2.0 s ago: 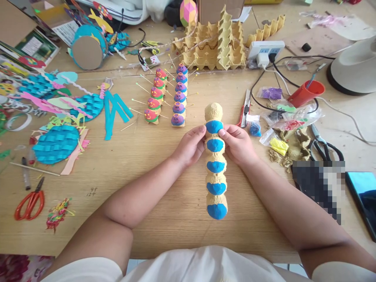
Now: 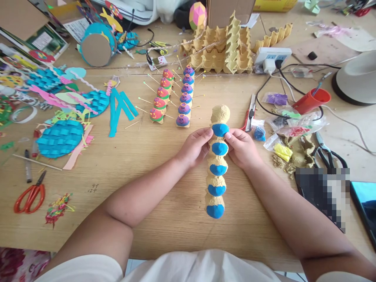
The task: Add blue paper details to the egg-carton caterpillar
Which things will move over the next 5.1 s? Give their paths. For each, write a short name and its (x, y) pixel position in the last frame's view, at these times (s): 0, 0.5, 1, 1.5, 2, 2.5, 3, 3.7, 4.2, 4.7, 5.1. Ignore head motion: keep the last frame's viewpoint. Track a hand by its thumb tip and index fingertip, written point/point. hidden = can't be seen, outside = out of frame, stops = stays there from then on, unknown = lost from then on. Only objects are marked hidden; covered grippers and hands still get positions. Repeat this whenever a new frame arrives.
egg-carton caterpillar with blue spots: (218, 162) (220, 162) (218, 164) (217, 166) (215, 164) (217, 162) (216, 164) (220, 166) (227, 165) (223, 165) (217, 167)
left hand: (220, 125)/(215, 134) (222, 134)/(217, 137) (217, 131)/(218, 139) (218, 132)/(218, 138) (224, 134)/(218, 138) (218, 125)/(216, 136) (217, 122)/(216, 136) (222, 128)/(216, 136) (227, 139)/(220, 142) (222, 133)/(217, 141) (218, 124)/(214, 137)
right hand: (224, 132)/(223, 137) (226, 133)/(226, 139) (226, 133)/(225, 143) (223, 134)/(222, 143) (225, 131)/(221, 140) (223, 133)/(221, 138) (220, 136)/(222, 140) (221, 133)/(222, 137) (225, 128)/(229, 140) (225, 127)/(226, 140) (217, 139)/(219, 140)

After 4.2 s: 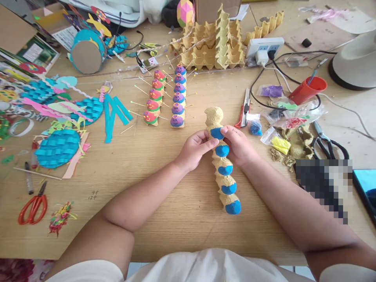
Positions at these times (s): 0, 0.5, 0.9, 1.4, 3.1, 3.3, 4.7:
egg-carton caterpillar with blue spots: (223, 162) (219, 163) (214, 165) (211, 167) (213, 166) stops
left hand: (220, 136)/(215, 139) (215, 130)/(212, 138) (210, 121)/(208, 135) (211, 121)/(211, 135) (212, 124)/(209, 138) (213, 125)/(209, 138) (204, 143)/(207, 133)
right hand: (218, 126)/(224, 136) (217, 124)/(221, 137) (210, 137)/(214, 137) (208, 137)/(215, 140) (213, 125)/(221, 140) unknown

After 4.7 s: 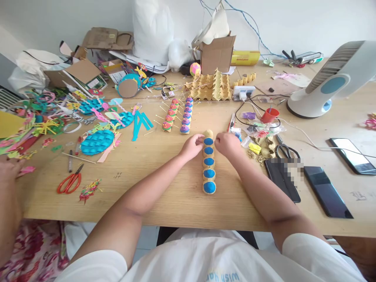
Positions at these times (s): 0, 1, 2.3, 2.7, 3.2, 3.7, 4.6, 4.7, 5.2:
small bag of blue clay: (236, 134) (224, 153) (215, 161) (215, 163) (215, 163) (215, 164) (216, 164) (216, 164) (218, 166)
left hand: (203, 145)/(205, 138) (204, 148)/(207, 142) (208, 160)/(209, 159) (207, 158)/(207, 161) (207, 158)/(206, 161) (206, 158)/(207, 163) (208, 162)/(206, 163) (208, 162)/(206, 163) (212, 167)/(207, 167)
right hand: (220, 138)/(218, 141) (217, 153)/(218, 151) (214, 160)/(220, 167) (213, 162)/(216, 168) (212, 164)/(216, 169) stops

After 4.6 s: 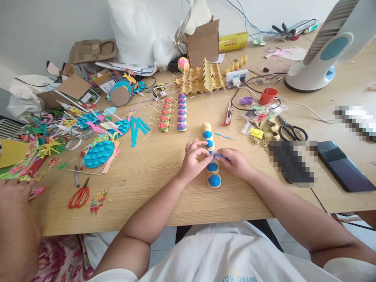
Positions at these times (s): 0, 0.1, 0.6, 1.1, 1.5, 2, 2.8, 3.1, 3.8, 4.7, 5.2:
left hand: (210, 155)/(208, 157) (210, 155)/(208, 157) (215, 159)/(210, 161) (210, 156)/(209, 158) (209, 154)/(208, 153) (207, 152)/(208, 154) (209, 157)/(211, 159) (211, 160)/(214, 162) (213, 159)/(215, 163) (213, 163)/(209, 157) (209, 156)/(208, 158)
right hand: (214, 157)/(216, 161) (214, 157)/(216, 161) (213, 158)/(216, 162) (215, 157)/(217, 161) (215, 157)/(216, 160) (214, 157)/(210, 152) (216, 161)/(221, 160) (214, 166)/(223, 166) (219, 157)/(223, 164) (214, 163)/(213, 156) (213, 159)/(212, 148)

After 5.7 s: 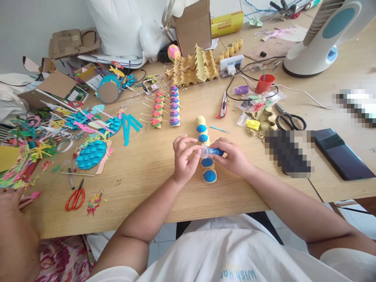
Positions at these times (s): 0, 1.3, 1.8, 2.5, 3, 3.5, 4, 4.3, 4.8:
small bag of blue clay: (212, 152) (211, 150) (211, 152) (211, 153) (210, 154) (209, 153) (208, 145) (211, 145) (213, 150)
small piece of blue clay: hidden hidden hidden hidden hidden (203, 152) (185, 133) (192, 135) (199, 143)
left hand: (199, 150)/(203, 149) (204, 150)/(204, 148) (208, 154)/(206, 151) (207, 153)/(206, 152) (209, 156)/(208, 152) (206, 153)/(205, 152) (198, 151)/(186, 132) (206, 150)/(192, 134) (210, 155)/(200, 140)
right hand: (207, 155)/(207, 151) (209, 152)/(210, 148) (209, 152)/(213, 154) (209, 152)/(211, 152) (209, 151)/(215, 153) (208, 151)/(213, 152) (212, 149)/(214, 146) (208, 150)/(211, 146) (205, 154)/(206, 151)

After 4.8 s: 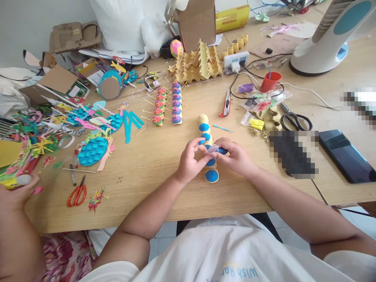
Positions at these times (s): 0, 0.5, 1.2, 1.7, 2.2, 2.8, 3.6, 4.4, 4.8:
small bag of blue clay: (217, 150) (218, 149) (218, 151) (218, 151) (217, 149) (232, 120) stops
small piece of blue clay: (201, 142) (200, 142) (201, 140) (199, 140) (198, 144) (202, 139) (214, 149) (216, 144) (211, 150)
left hand: (213, 155)/(203, 139) (211, 152)/(202, 141) (212, 153)/(202, 140) (212, 152)/(201, 138) (210, 151)/(200, 142) (179, 134)/(203, 140) (186, 138)/(215, 153) (200, 144)/(210, 142) (215, 155)/(215, 145)
right hand: (208, 154)/(209, 150) (213, 148)/(216, 152) (210, 150)/(215, 154) (211, 150)/(214, 154) (213, 148)/(215, 150) (233, 128)/(235, 118) (211, 151)/(208, 147) (215, 145)/(219, 148) (208, 153)/(215, 160)

